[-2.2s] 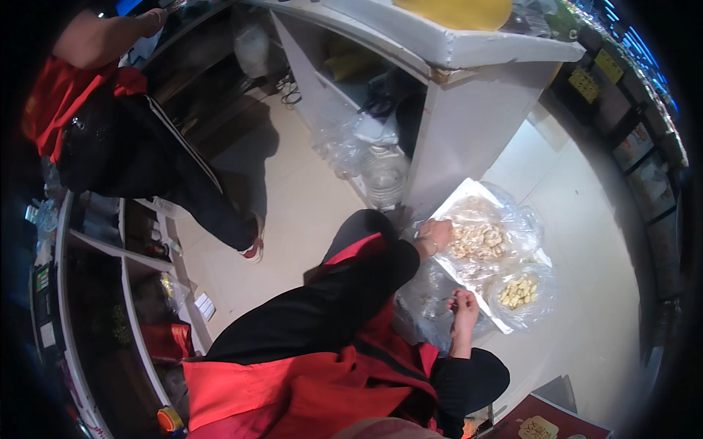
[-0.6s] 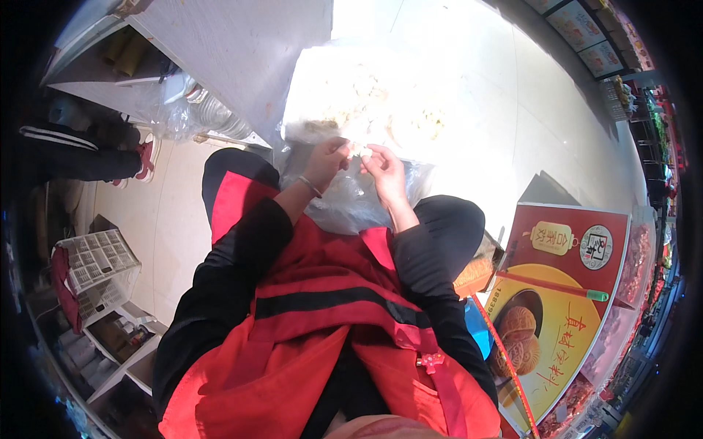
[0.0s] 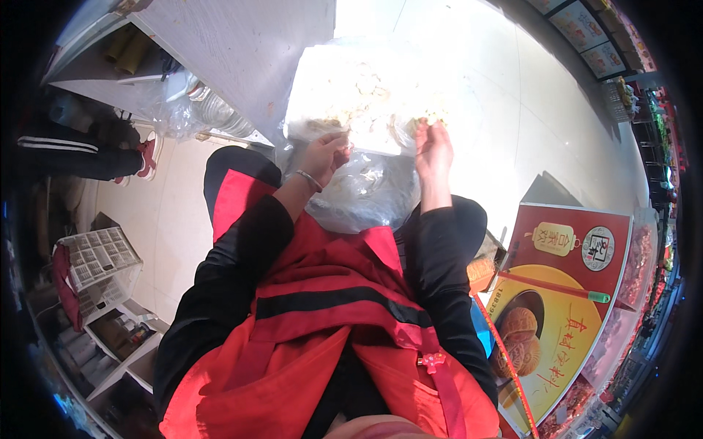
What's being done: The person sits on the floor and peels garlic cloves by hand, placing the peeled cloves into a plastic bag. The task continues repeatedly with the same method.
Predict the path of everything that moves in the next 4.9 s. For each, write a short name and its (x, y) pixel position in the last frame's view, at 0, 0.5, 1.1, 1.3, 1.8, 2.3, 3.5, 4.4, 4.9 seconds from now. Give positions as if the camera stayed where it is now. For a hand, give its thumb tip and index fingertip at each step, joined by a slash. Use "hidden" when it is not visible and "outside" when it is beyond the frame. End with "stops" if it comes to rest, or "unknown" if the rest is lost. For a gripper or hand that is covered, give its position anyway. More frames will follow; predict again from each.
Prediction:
left hand: (344, 138)/(347, 137) (328, 103)/(331, 99) (318, 109)/(316, 107) (339, 105)/(333, 100) (365, 159)/(366, 160) (363, 164)/(362, 165) (368, 161)/(361, 159) (364, 158)/(357, 155) (363, 158)/(365, 160)
right hand: (434, 125)/(434, 119) (402, 150)/(397, 143) (365, 163)/(361, 160) (369, 156)/(364, 153) (376, 155)/(370, 151) (376, 155)/(368, 154) (377, 154)/(374, 146) (374, 159)/(372, 149) (369, 162)/(369, 156)

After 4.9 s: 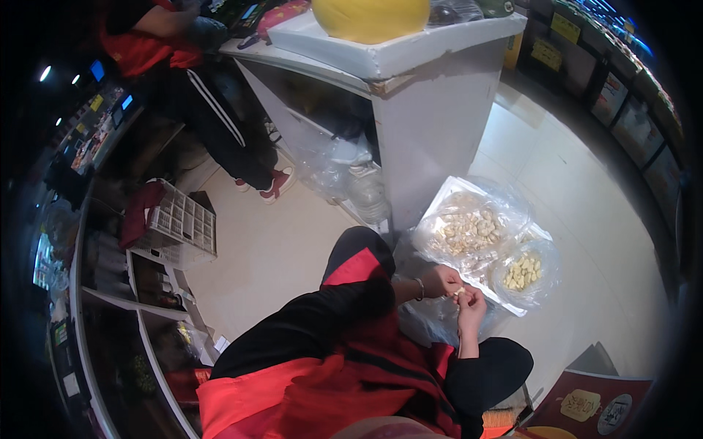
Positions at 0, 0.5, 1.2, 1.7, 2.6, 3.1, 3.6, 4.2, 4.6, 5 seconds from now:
garlic clove: (460, 291) (475, 286) (460, 288) (462, 287) (462, 288) (461, 289) (460, 293) (469, 289) (475, 289) hidden
left hand: (459, 287)/(459, 290) (452, 285)/(453, 283) (459, 288)/(461, 283) (461, 287)/(462, 285) (461, 287)/(462, 285) (457, 288)/(462, 283) (456, 292)/(457, 290) (453, 284)/(453, 282) (452, 287)/(456, 286) (441, 227)/(441, 222)
right hand: (461, 292)/(463, 287) (475, 289)/(479, 284) (463, 291)/(462, 285) (459, 289)/(463, 283) (462, 291)/(465, 286) (463, 292)/(464, 287) (461, 294)/(462, 289) (473, 287)/(473, 286) (483, 285)/(481, 291) (499, 281)/(503, 273)

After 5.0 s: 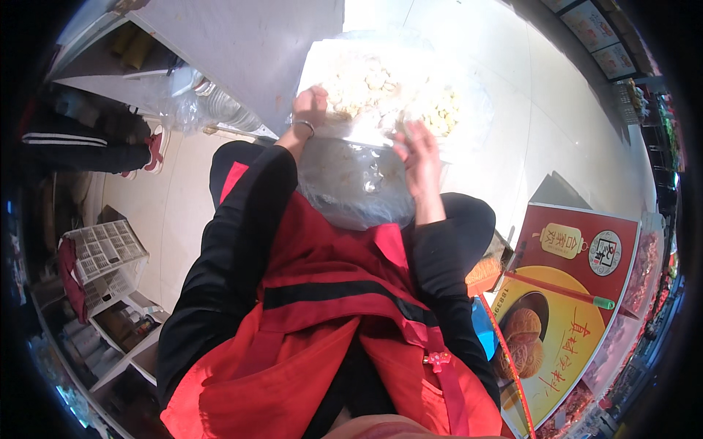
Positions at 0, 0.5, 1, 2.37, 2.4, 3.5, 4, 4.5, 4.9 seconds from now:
left hand: (325, 98)/(324, 93) (338, 114)/(341, 107) (375, 144)/(375, 130) (370, 154)/(368, 153) (370, 154)/(369, 154) (364, 154)/(363, 143) (364, 152)/(362, 144) (363, 160)/(362, 153) (367, 155)/(365, 147)
right hand: (415, 132)/(417, 122) (375, 152)/(371, 147) (381, 146)/(379, 145) (382, 150)/(382, 143) (383, 151)/(385, 142) (372, 156)/(369, 144) (370, 157)/(366, 144) (382, 152)/(382, 140) (372, 158)/(371, 144)

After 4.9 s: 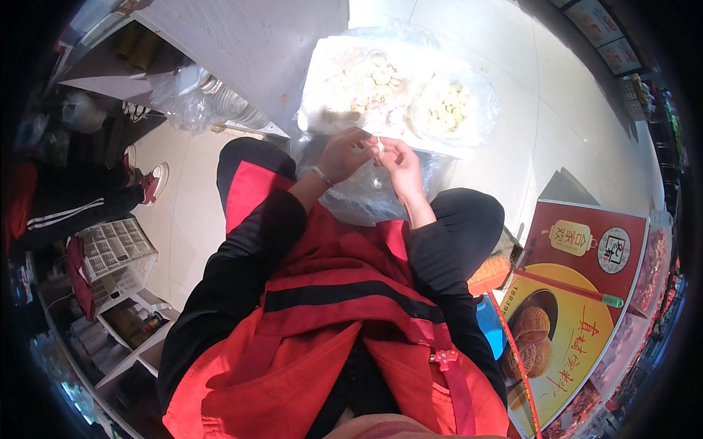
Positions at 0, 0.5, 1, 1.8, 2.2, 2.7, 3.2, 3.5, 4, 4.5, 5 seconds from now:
left hand: (374, 151)/(372, 142) (373, 152)/(375, 143) (375, 154)/(376, 142) (373, 149)/(372, 144) (370, 149)/(369, 142) (373, 153)/(371, 149) (360, 140)/(356, 137) (370, 150)/(370, 144) (373, 153)/(373, 147) (370, 150)/(366, 146) (373, 149)/(372, 140)
right hand: (379, 153)/(378, 139) (389, 147)/(385, 134) (387, 147)/(381, 139) (385, 148)/(382, 139) (389, 148)/(383, 139) (386, 149)/(383, 142) (385, 151)/(380, 141) (391, 147)/(386, 137) (389, 148)/(387, 140) (385, 150)/(383, 141) (392, 147)/(386, 136)

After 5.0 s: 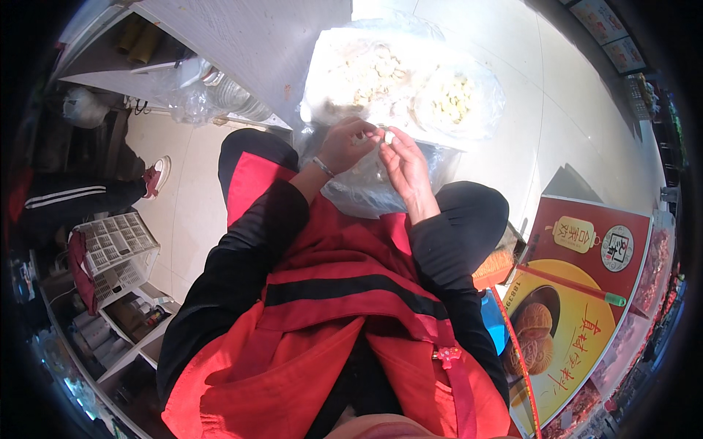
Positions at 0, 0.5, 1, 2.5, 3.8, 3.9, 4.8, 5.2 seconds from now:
left hand: (376, 140)/(375, 132) (379, 143)/(379, 133) (378, 141)/(377, 135) (374, 132)/(377, 153) (387, 145)/(381, 148) (386, 141)/(382, 148) (385, 139)/(389, 144) (386, 139)/(389, 129)
right hand: (396, 139)/(389, 127) (394, 138)/(381, 130) (392, 140)/(382, 131) (379, 143)/(380, 136) (395, 139)/(396, 147) (391, 142)/(393, 150) (394, 139)/(393, 138) (392, 141)/(395, 132)

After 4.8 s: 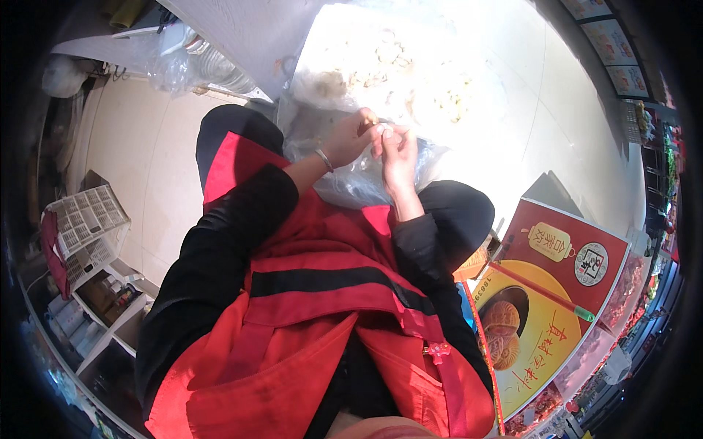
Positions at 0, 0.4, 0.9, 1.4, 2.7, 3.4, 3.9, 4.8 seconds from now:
left hand: (379, 130)/(381, 135) (380, 131)/(384, 120) (376, 126)/(378, 124) (378, 123)/(377, 118) (366, 125)/(371, 121) (340, 71)/(341, 63) (334, 89)/(341, 79) (315, 65)/(319, 53)
right hand: (388, 131)/(387, 129) (386, 133)/(390, 124) (385, 135)/(388, 123) (387, 131)/(390, 122) (382, 144)/(380, 130) (453, 106)/(458, 97) (422, 113)/(418, 111) (408, 118)/(406, 117)

